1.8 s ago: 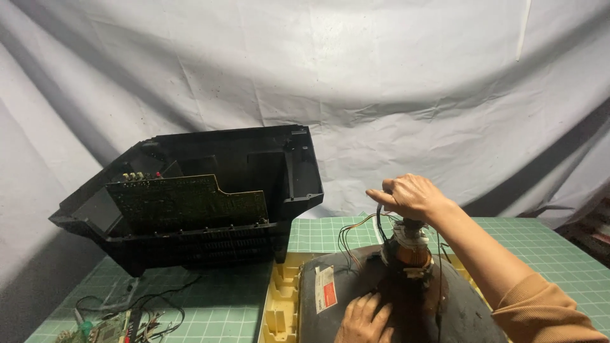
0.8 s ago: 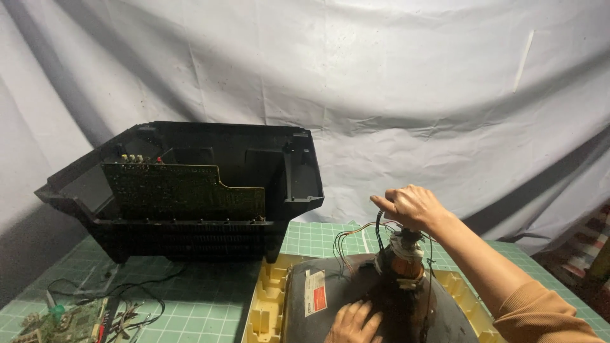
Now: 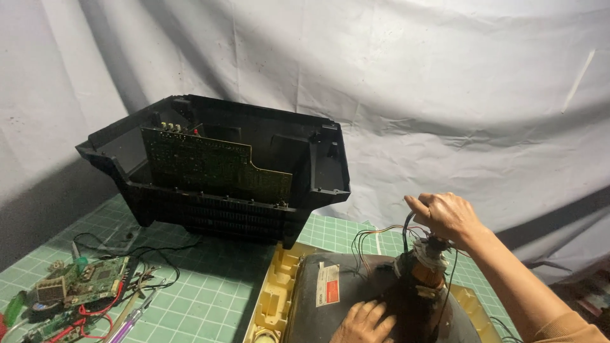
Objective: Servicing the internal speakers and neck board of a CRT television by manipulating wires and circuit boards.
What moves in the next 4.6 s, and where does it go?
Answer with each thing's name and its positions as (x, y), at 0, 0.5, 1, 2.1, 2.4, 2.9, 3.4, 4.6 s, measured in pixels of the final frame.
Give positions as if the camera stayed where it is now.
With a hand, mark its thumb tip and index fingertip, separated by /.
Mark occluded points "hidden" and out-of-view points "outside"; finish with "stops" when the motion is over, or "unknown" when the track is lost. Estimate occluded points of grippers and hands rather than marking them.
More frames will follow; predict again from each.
small green CRT neck circuit board: hidden hidden hidden (436, 215) (436, 215) (434, 212) (437, 208) (297, 308)
black wire bundle: (405, 233) (405, 233) (405, 233) (405, 233) (397, 237) (384, 243) (385, 244) outside
left hand: (398, 337)/(394, 317) (401, 334)/(397, 316) (401, 336)/(396, 316) outside/(392, 320) (426, 241)/(428, 211) (428, 217)/(420, 206) (430, 211)/(429, 199) (299, 320)/(293, 294)
right hand: (409, 205)/(428, 215) (411, 202)/(427, 214) (415, 207)/(425, 211) (499, 312)/(483, 287) (459, 338)/(452, 322) outside/(415, 324) outside/(405, 328) outside

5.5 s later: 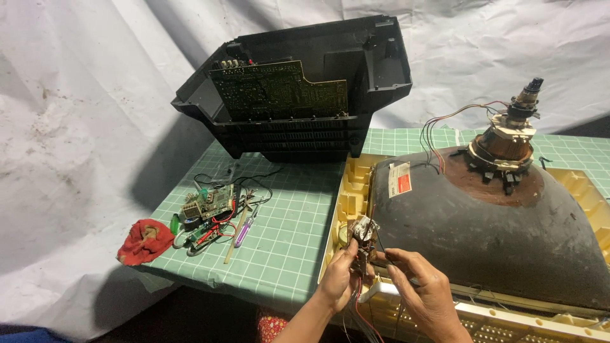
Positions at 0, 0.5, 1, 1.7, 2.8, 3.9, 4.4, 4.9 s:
small green CRT neck circuit board: (361, 240) (368, 231) (360, 279) (393, 307) (339, 239) (296, 227) (207, 209) (255, 205)
black wire bundle: (358, 310) hidden hidden outside (346, 330) (314, 285) (248, 246) (281, 242)
left hand: (355, 239)/(377, 254) (364, 235)/(372, 229) (373, 293)/(353, 255) (372, 319)/(370, 294) (317, 260)/(324, 249) (276, 243)/(292, 239) (186, 223)/(206, 219) (242, 218)/(251, 209)
right hand: (391, 269)/(386, 253) (398, 258)/(393, 243) (405, 316)/(415, 276) (413, 318)/(401, 320) (443, 309)/(450, 296) (469, 297)/(459, 309) unknown

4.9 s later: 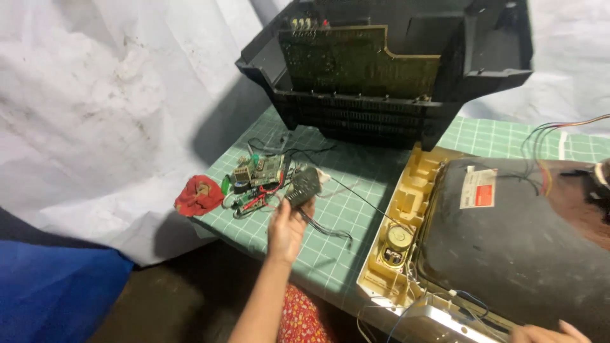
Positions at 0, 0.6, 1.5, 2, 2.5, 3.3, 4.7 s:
small green CRT neck circuit board: (303, 188) (427, 292) hidden hidden hidden (438, 287) (438, 287)
black wire bundle: (324, 230) hidden hidden hidden (406, 245) (435, 207) (449, 207)
left hand: (288, 199)/(298, 191) (396, 281)/(407, 278) (406, 334)/(430, 313) (405, 326)/(431, 311) (385, 253)/(398, 240) (436, 203)/(443, 202) (454, 206)/(454, 211)
right hand: (522, 342)/(512, 342) (475, 272)/(458, 262) (424, 269)/(425, 244) (406, 267)/(406, 249) (422, 250)/(424, 227) (463, 212)/(461, 199) (471, 212)/(467, 206)

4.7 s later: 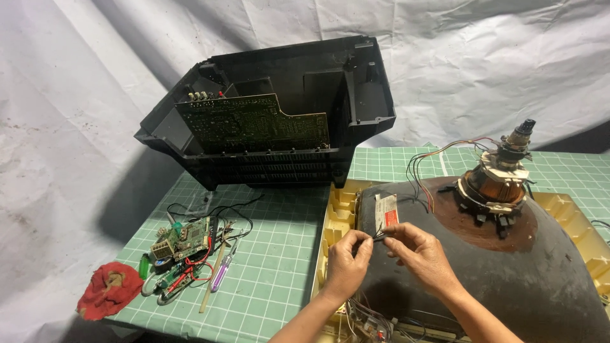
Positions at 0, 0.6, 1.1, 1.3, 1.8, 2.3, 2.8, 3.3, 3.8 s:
small green CRT neck circuit board: (372, 326) (372, 326) (372, 326) (372, 326) (372, 326) (372, 326) (383, 324) (373, 306) (367, 296)
black wire bundle: (367, 241) (356, 236) (362, 234) (370, 233) (389, 240) (382, 248) (385, 259) (354, 258) (336, 256)
multicolored deflection yoke wires: (419, 158) (419, 158) (417, 160) (428, 176) (421, 160) stops
left hand: (371, 240)/(372, 244) (360, 235)/(362, 240) (364, 233)/(364, 239) (373, 232)/(372, 239) (396, 240)/(397, 242) (363, 253)/(364, 243) (393, 327)/(391, 318) (373, 273)/(382, 276) (350, 258)/(353, 262)
right hand: (385, 241)/(381, 235) (432, 214)/(433, 207) (425, 202)/(433, 207) (415, 225)/(423, 235) (411, 237)/(407, 235) (426, 236)/(424, 237) (419, 219)/(417, 226) (422, 243)/(417, 227) (384, 298)/(383, 291)

